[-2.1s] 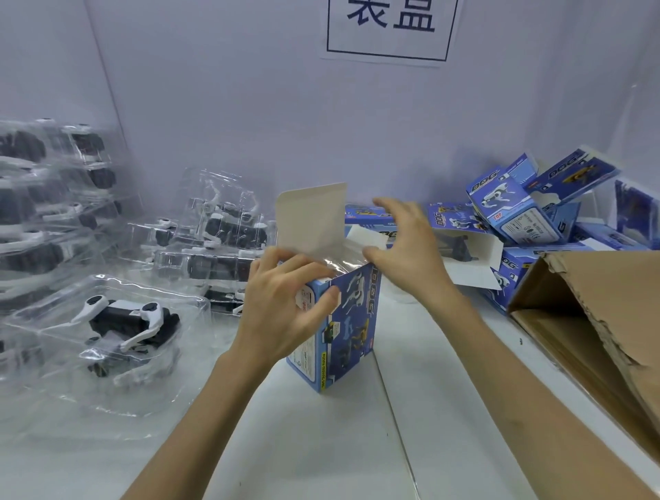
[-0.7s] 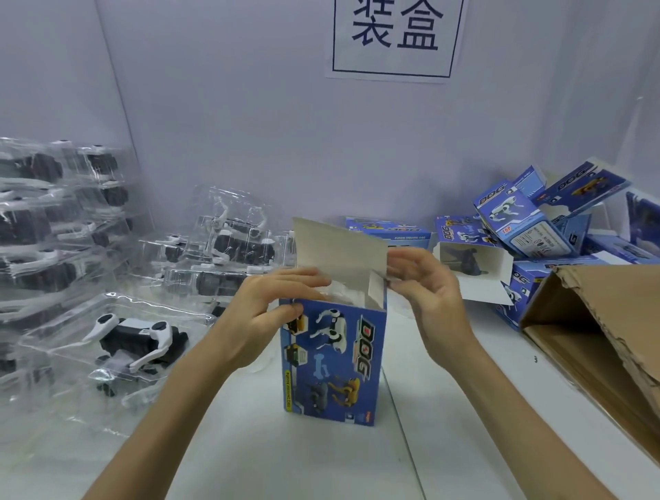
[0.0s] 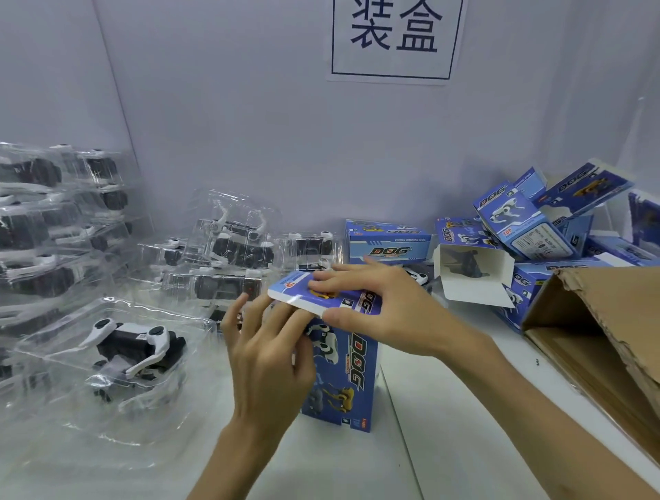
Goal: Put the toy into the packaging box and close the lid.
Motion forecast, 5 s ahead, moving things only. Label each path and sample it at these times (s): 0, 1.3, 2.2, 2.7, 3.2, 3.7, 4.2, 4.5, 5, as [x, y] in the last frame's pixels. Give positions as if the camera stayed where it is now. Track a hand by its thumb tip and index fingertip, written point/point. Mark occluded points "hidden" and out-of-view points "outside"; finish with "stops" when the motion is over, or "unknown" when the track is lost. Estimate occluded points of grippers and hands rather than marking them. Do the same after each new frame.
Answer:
blue DOG toy box: [335, 356] [333, 360] [334, 363] [334, 362] [336, 358] [350, 345] [333, 339] [357, 336] [370, 348]
left hand: [290, 327]/[313, 307] [341, 340]/[337, 309] [325, 312]/[331, 303] [327, 311]/[319, 296] [303, 308]/[310, 300] [291, 318]/[288, 293] [263, 307]/[304, 304] [291, 319]/[315, 312] [316, 337]/[325, 334]
right hand: [324, 313]/[308, 287] [355, 309]/[347, 299] [357, 329]/[342, 297] [369, 325]/[352, 302] [348, 318]/[331, 291] [366, 321]/[338, 252] [424, 317]/[386, 279] [442, 296]/[405, 281] [429, 324]/[403, 318]

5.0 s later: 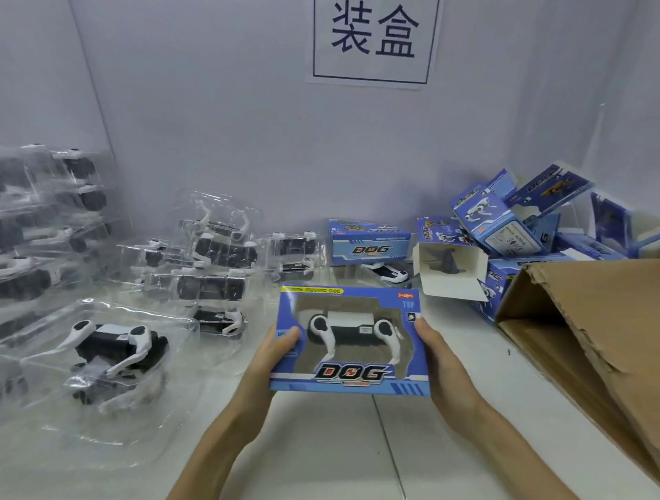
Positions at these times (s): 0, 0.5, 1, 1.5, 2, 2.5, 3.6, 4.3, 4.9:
blue DOG toy box: [351, 340] [499, 251] outside hidden hidden hidden hidden hidden hidden
blue DOG toy box: [495, 222] [495, 222] [495, 222] [485, 215] [492, 209] [461, 194] [355, 295] [281, 316] [279, 313]
toy robot dog in clear plastic tray: [225, 250] [225, 250] [225, 250] [225, 250] [225, 250] [225, 250] [225, 250] [225, 250] [275, 203]
left hand: [299, 331]/[309, 329] [244, 313]/[276, 305] [262, 315]/[292, 311] [275, 324]/[303, 320] [280, 327]/[306, 325] [296, 323]/[301, 311] [354, 354]/[323, 276] [290, 327]/[256, 289] [280, 328]/[247, 288]
right hand: [407, 317]/[384, 312] [537, 281]/[537, 273] [515, 307]/[532, 282] [476, 245]/[508, 209] [480, 240]/[501, 206] [527, 219]/[517, 216] [385, 324]/[378, 301] [313, 264]/[319, 249] [302, 229]/[308, 224]

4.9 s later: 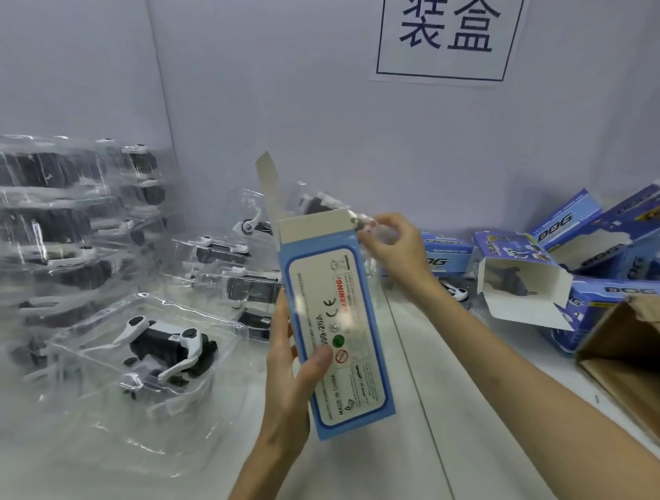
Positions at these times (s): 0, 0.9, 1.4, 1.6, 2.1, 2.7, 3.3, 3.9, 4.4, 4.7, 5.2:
blue DOG toy box: [335, 330] [418, 343] [433, 346] [423, 339] [417, 369] [400, 393] [387, 396] [397, 411] [397, 397] [402, 405] [409, 404]
toy robot dog in clear plastic tray: [332, 206] [591, 284] [586, 299] [555, 290] [468, 314] [414, 334] [387, 332] hidden hidden hidden hidden
left hand: [341, 350]/[300, 297] [415, 428]/[367, 297] [431, 448]/[374, 300] [425, 437]/[365, 298] [406, 428]/[393, 313] [344, 404]/[382, 374] [332, 388]/[366, 357] [401, 364]/[387, 316] [367, 354]/[383, 316] [405, 362]/[424, 325] [408, 368]/[410, 348]
right hand: [359, 236]/[366, 231] [621, 330]/[645, 310] [587, 349]/[581, 323] [565, 341]/[541, 316] [554, 259]/[516, 233] [456, 256]/[431, 256] [396, 334]/[356, 319] [393, 377]/[363, 353] [409, 341]/[399, 309] [418, 340]/[399, 331] [427, 300]/[429, 275]

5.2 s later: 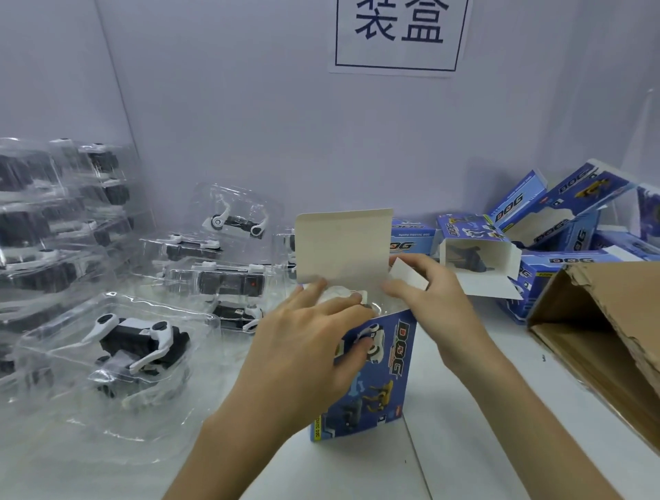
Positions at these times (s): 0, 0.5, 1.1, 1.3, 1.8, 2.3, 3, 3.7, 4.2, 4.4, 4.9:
blue DOG toy box: [366, 371] [366, 375] [354, 369] [347, 364] [346, 362] [344, 354] [345, 360] [345, 356] [340, 358] stops
left hand: [363, 340]/[367, 322] [364, 335]/[363, 329] [347, 332]/[360, 310] [342, 331]/[355, 310] [335, 328]/[348, 301] [336, 343]/[328, 311] [332, 337]/[330, 308] [355, 326]/[358, 312] [327, 315]/[326, 296] [323, 314]/[324, 300] [322, 312]/[324, 296]
right hand: [383, 279]/[385, 257] [389, 283]/[384, 274] [387, 290]/[377, 250] [402, 293]/[380, 286] [372, 285]/[345, 283] [350, 305]/[321, 283] [361, 312]/[311, 292] [377, 326]/[354, 288] [375, 316]/[356, 286] [377, 318]/[356, 286] [385, 319]/[371, 293]

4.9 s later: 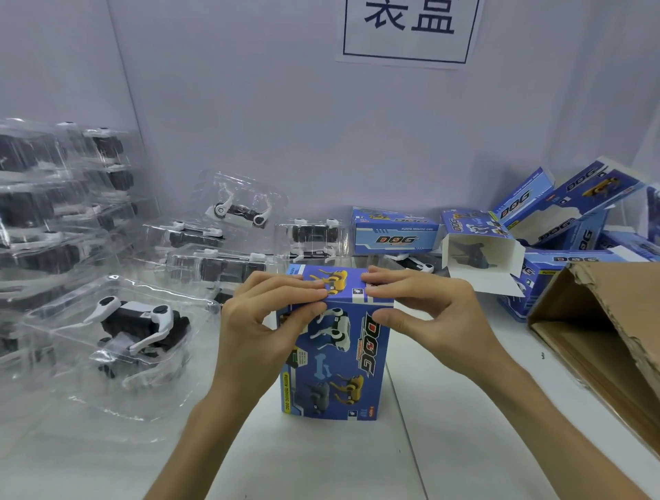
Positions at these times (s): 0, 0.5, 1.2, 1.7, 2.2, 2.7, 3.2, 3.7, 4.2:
blue DOG toy box: [334, 347] [336, 348] [347, 350] [325, 317] [371, 320] [496, 281] hidden hidden hidden
blue DOG toy box: [481, 249] [481, 249] [481, 249] [481, 249] [481, 249] [481, 249] [481, 249] [484, 246] [480, 221]
toy robot dog in clear plastic tray: hidden hidden hidden [325, 296] [372, 309] [501, 269] hidden hidden hidden
left hand: [320, 303]/[323, 286] [320, 304]/[325, 294] [339, 386]/[320, 311] [301, 359]/[320, 305] [319, 340]/[324, 319] [291, 327]/[320, 316] [311, 335]/[336, 336] [311, 342]/[333, 354] [305, 342]/[328, 355]
right hand: [383, 312]/[370, 285] [383, 315]/[370, 294] [397, 292]/[384, 285] [393, 297]/[369, 301] [421, 297]/[416, 279] [529, 307]/[541, 304] [597, 329]/[629, 306] [435, 252]/[465, 248] [487, 226]/[486, 234]

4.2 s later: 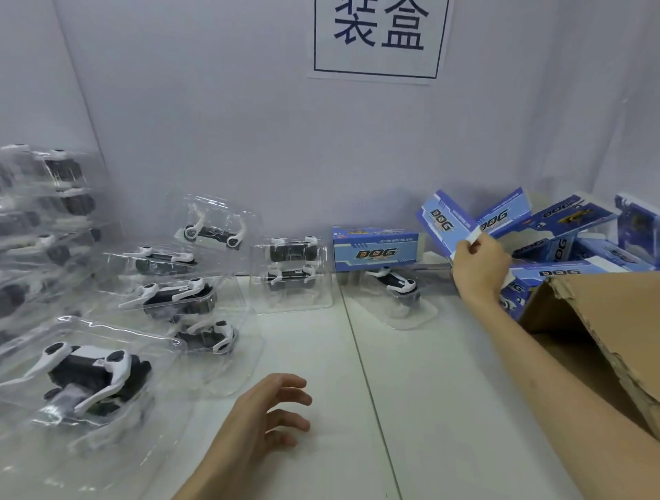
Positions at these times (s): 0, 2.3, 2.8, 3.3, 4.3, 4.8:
blue DOG toy box: [459, 235] hidden hidden [328, 370] [336, 355] [322, 347]
toy robot dog in clear plastic tray: [91, 371] [91, 371] [90, 369] [195, 294] [450, 464] [429, 417]
right hand: [467, 241]/[466, 248] [10, 461]/[99, 333] [48, 436]/[127, 326] [204, 342]/[206, 274] outside/[436, 450] [383, 447]/[406, 378]

